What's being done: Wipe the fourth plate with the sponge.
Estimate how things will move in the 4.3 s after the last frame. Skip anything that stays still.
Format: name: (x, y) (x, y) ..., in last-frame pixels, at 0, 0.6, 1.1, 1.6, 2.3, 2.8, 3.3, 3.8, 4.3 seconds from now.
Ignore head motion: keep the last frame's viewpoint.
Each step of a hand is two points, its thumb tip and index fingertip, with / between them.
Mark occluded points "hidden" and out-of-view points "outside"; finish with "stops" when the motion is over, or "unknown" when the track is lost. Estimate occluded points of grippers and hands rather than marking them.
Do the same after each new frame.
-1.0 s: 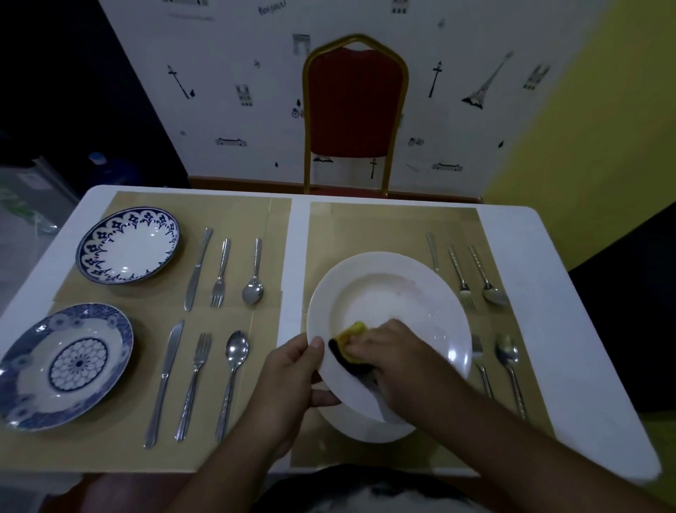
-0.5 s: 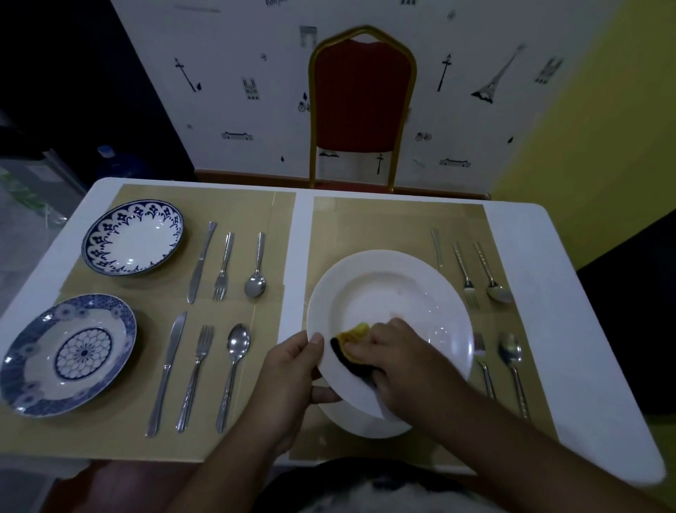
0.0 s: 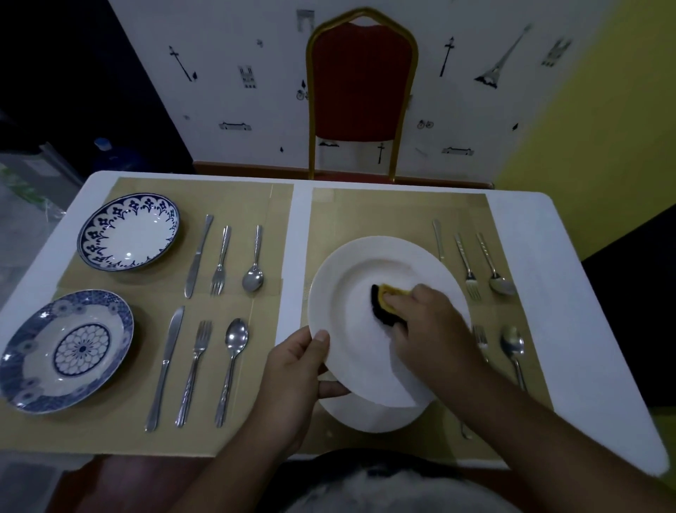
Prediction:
white deep plate: (389, 320) (389, 322) (396, 335) (374, 316) (376, 298) (358, 281) (361, 236) stops
yellow and black sponge: (390, 303) (405, 270) (380, 262) (339, 342) (337, 306) (391, 283) (377, 251) (377, 257) (475, 284)
left hand: (320, 335)/(339, 325) (327, 340)/(346, 331) (332, 349)/(349, 336) (307, 325)/(329, 322) (311, 311)/(333, 308) (309, 290)/(321, 295) (317, 249)/(328, 265) (350, 278)/(330, 259) (463, 301)/(446, 271)
right hand: (399, 322)/(385, 301) (414, 279)/(407, 254) (388, 271)/(377, 240) (359, 353)/(322, 332) (346, 321)/(325, 297) (404, 289)/(385, 278) (391, 256)/(376, 245) (394, 265)/(378, 253) (488, 301)/(477, 270)

